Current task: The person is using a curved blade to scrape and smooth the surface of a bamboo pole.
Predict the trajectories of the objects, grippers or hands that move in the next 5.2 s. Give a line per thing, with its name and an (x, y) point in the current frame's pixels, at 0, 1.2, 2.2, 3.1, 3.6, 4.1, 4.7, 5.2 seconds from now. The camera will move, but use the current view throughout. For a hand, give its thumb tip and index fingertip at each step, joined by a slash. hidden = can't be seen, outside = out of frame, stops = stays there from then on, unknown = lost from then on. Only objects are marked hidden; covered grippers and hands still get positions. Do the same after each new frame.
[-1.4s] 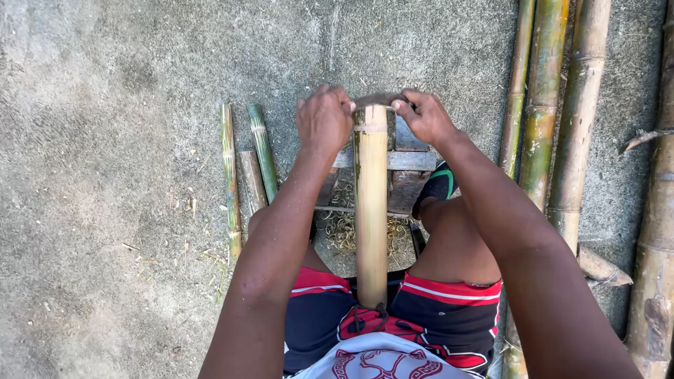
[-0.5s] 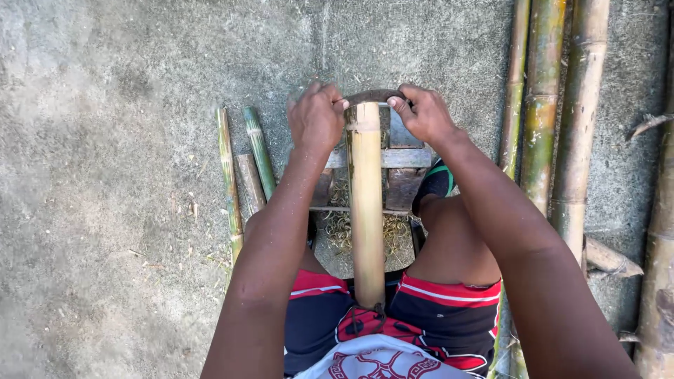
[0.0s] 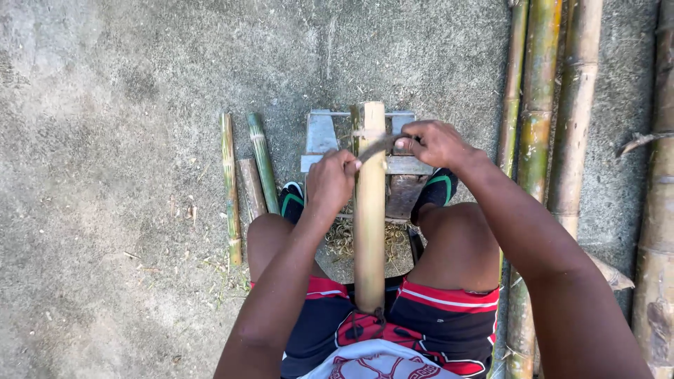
curved metal sickle blade: (381, 144) (386, 99) (374, 96) (380, 181) (376, 100) (377, 103) (384, 155) (380, 106)
left hand: (356, 163)/(352, 167) (361, 107)/(356, 107) (348, 101)/(342, 101) (348, 185)/(348, 190) (348, 104)/(346, 102) (349, 106)/(346, 108) (350, 157)/(350, 161) (348, 107)/(349, 109)
right hand: (397, 142)/(404, 140) (402, 104)/(412, 107) (392, 101)/(406, 107) (399, 183)/(405, 179) (395, 107)/(410, 114) (394, 111)/(410, 120) (404, 162)/(415, 169) (396, 115)/(410, 120)

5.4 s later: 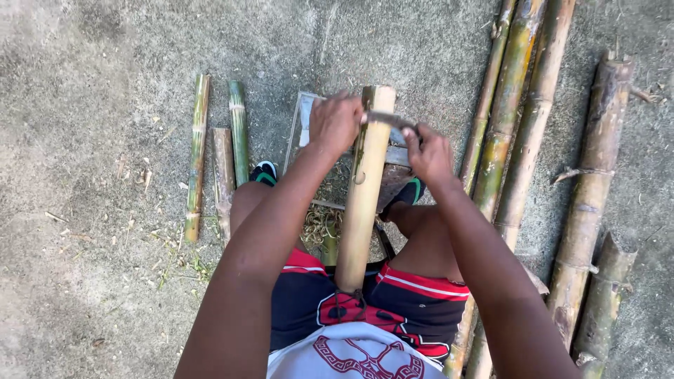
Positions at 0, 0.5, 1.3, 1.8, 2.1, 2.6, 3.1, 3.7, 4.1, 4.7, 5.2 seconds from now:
curved metal sickle blade: (390, 119) (387, 116) (396, 128) (387, 98) (381, 92) (381, 117) (368, 146) (380, 96) (382, 102) stops
pale shaved bamboo pole: (364, 189) (364, 189) (364, 189) (364, 189) (367, 182) (365, 214) (363, 214) (357, 200) stops
left hand: (354, 116)/(354, 121) (364, 114)/(358, 110) (373, 123)/(367, 120) (362, 97)/(358, 95) (379, 204)/(348, 174) (377, 235)/(340, 210) (376, 244)/(339, 218) (353, 96)/(350, 90) (352, 97)/(348, 99) stops
right hand: (407, 130)/(411, 138) (406, 128)/(414, 133) (412, 142)/(423, 152) (404, 112)/(415, 120) (405, 114)/(413, 118) (405, 137)/(414, 138) (391, 162)/(398, 162) (401, 109)/(408, 116) (399, 112)/(411, 123) stops

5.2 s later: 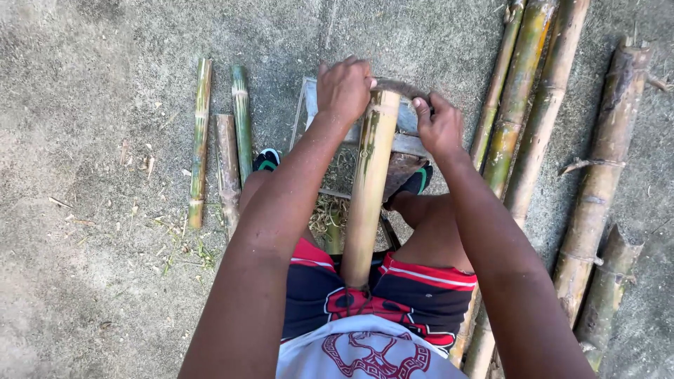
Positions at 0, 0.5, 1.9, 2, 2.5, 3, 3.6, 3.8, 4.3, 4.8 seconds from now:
curved metal sickle blade: (398, 87) (390, 143) (391, 109) (390, 109) (383, 162) (389, 139) (391, 145) (393, 152) (396, 123) (389, 148)
left hand: (366, 83)/(364, 85) (362, 133)/(360, 138) (365, 106)/(358, 105) (365, 105)/(359, 105) (358, 154)/(354, 155) (360, 135)/(358, 136) (367, 138)/(360, 139) (370, 142)/(365, 142) (368, 115)/(366, 118) (366, 138)/(359, 139)
right hand: (416, 102)/(426, 112) (409, 153)/(414, 157) (410, 125)/(417, 134) (409, 123)/(419, 130) (401, 177)/(411, 185) (407, 153)/(412, 163) (410, 160)/(418, 169) (408, 172)/(417, 178) (417, 139)/(420, 144) (406, 164)/(415, 172)

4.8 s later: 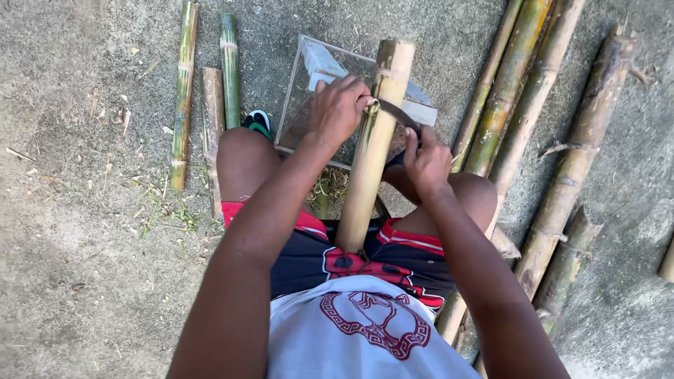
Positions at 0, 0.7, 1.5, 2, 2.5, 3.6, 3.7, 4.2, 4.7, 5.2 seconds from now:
curved metal sickle blade: (394, 111) (395, 97) (406, 101) (405, 89) (435, 50) (393, 67) (392, 75) (374, 173) (391, 83) (371, 178)
left hand: (371, 98)/(364, 99) (371, 92)/(364, 93) (387, 90)/(379, 91) (376, 81)/(372, 80) (388, 173)/(362, 152) (371, 61)/(362, 59) (369, 66)/(361, 65) (352, 175)/(345, 173) (365, 72)/(360, 68) (351, 171)/(345, 172)
right hand: (410, 128)/(417, 138) (414, 113)/(426, 118) (422, 123)/(429, 140) (424, 103)/(434, 111) (456, 92)/(448, 109) (408, 83)/(410, 88) (407, 92)/(409, 101) (392, 179)/(396, 182) (404, 96)/(409, 103) (385, 188)/(387, 195)

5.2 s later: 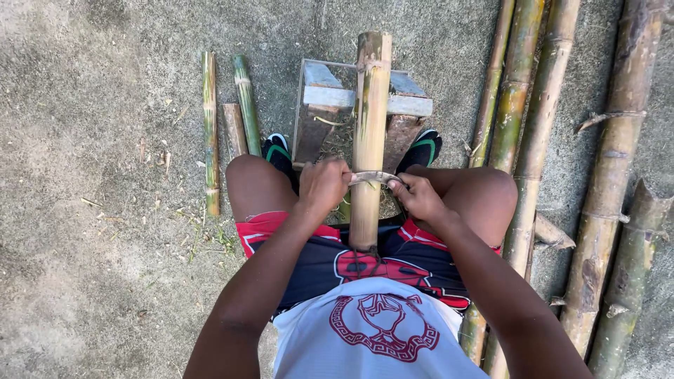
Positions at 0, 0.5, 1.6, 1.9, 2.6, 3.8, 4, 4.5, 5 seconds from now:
curved metal sickle blade: (374, 176) (380, 112) (376, 109) (379, 32) (368, 85) (380, 71) (382, 38) (377, 81) (383, 32)
left hand: (350, 170)/(345, 173) (356, 106)/(351, 110) (349, 108)/(347, 110) (356, 30)/(349, 27) (343, 77)/(340, 79) (353, 79)/(350, 82) (357, 32)/(352, 27) (352, 65)/(347, 71) (357, 34)/(350, 36)
right hand: (390, 184)/(395, 192) (393, 122)/(401, 131) (396, 116)/(403, 122) (397, 41)/(407, 49) (388, 90)/(395, 104) (399, 76)/(403, 86) (400, 47)/(405, 55) (393, 91)/(396, 96) (397, 36)/(407, 41)

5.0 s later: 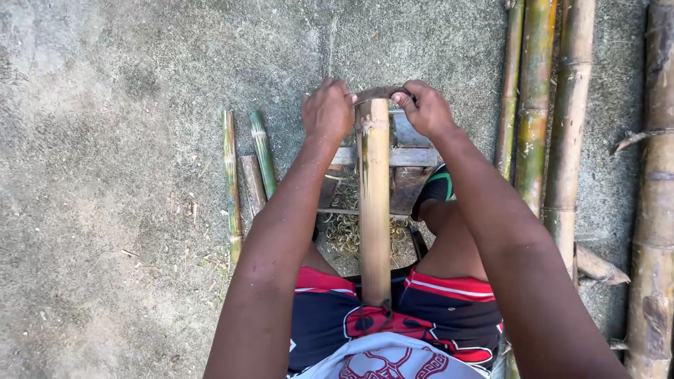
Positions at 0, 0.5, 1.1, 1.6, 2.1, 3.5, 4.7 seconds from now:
curved metal sickle blade: (378, 93) (382, 114) (382, 117) (384, 118) (386, 119) (378, 126) (369, 223)
left hand: (353, 99)/(346, 100) (359, 124)/(355, 127) (358, 128)/(354, 132) (358, 130)/(356, 134) (358, 129)/(358, 131) (357, 133)/(353, 136) (343, 227)/(338, 224)
right hand: (393, 96)/(404, 96) (397, 117)/(402, 119) (401, 118)/(411, 119) (403, 122)/(415, 124) (408, 124)/(414, 126) (401, 131)/(415, 135) (387, 231)/(395, 225)

